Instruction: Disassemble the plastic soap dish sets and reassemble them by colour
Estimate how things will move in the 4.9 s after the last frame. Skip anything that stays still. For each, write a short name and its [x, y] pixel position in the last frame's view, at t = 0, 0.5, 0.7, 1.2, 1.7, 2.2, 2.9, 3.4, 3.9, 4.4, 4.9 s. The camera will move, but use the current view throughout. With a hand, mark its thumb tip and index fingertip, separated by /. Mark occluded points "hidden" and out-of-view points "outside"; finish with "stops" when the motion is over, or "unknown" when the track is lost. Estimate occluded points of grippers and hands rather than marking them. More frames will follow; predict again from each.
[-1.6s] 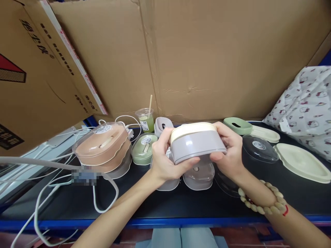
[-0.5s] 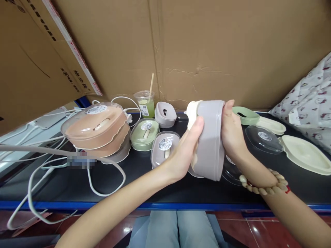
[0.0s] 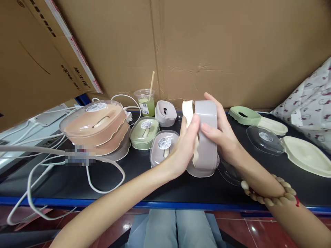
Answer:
purple slotted soap dish body: [206, 135] [205, 138] [204, 139] [186, 125] [192, 121] [185, 120] [201, 110] [200, 121] [210, 120] [213, 111] [199, 115]
cream soap dish base: [189, 124] [196, 150] [195, 160] [184, 125] [188, 121] [185, 120] [199, 110] [197, 117] [206, 124] [209, 112] [197, 115]
clear soap dish lid with sticker: [229, 173] [229, 173] [229, 173] [229, 173] [253, 136] [193, 114] [210, 105] [207, 119] [221, 121] [226, 106] [203, 108]
right hand: [197, 125]/[202, 94] [196, 129]/[202, 93] [195, 129]/[202, 92] [219, 129]/[218, 113] [228, 143]/[234, 122] [189, 129]/[185, 104] [215, 105]/[207, 103] [211, 115]/[202, 110] [215, 125]/[210, 117] [236, 95]/[222, 89] [219, 100]/[205, 109]

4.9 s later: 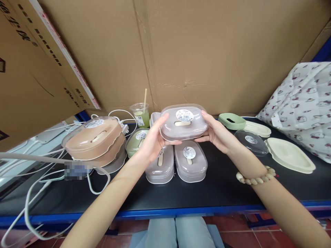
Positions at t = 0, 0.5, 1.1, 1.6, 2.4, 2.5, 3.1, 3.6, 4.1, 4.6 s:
purple slotted soap dish body: [184, 125] [187, 131] [227, 134] [218, 155] [218, 158] stops
cream soap dish base: [183, 125] [201, 128] [220, 132] [213, 153] stops
clear soap dish lid with sticker: [184, 119] [189, 131] [229, 129] [218, 151] stops
purple slotted soap dish body: [156, 119] [156, 119] [156, 119] [156, 119] [165, 117] [165, 114] [175, 114] [169, 107] [155, 93] [181, 105]
cream soap dish base: [257, 129] [257, 129] [257, 129] [257, 129] [257, 129] [257, 129] [257, 129] [243, 125] [221, 119] [180, 107]
left hand: [171, 113]/[176, 114] [182, 123]/[179, 118] [167, 119]/[172, 120] [152, 117]/[152, 118] [164, 123]/[166, 120] [166, 120]/[166, 116] [164, 110]/[164, 113] [166, 116]/[164, 111] [157, 110]/[156, 103] [185, 131]/[188, 128]
right hand: [199, 111]/[190, 119] [198, 114]/[191, 115] [215, 113]/[211, 117] [205, 137]/[206, 136] [227, 128]/[232, 120] [225, 127]/[233, 120] [249, 129]/[258, 130] unknown

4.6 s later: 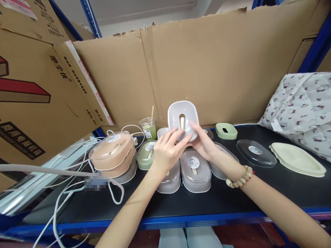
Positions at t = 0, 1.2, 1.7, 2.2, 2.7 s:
purple slotted soap dish body: [183, 121] [181, 136] [179, 137] [181, 133] [183, 132]
cream soap dish base: [183, 122] [179, 137] [181, 136] stops
clear soap dish lid with sticker: [256, 154] [254, 149] [182, 133] [187, 138] [187, 137]
left hand: [188, 141]/[191, 138] [168, 128]/[174, 131] [175, 124]/[180, 127] [187, 135]/[181, 126] [187, 136]/[178, 121]
right hand: [188, 122]/[181, 122] [234, 145]/[242, 137] [173, 131]/[177, 118] [184, 124]/[182, 122] [185, 128]/[185, 119]

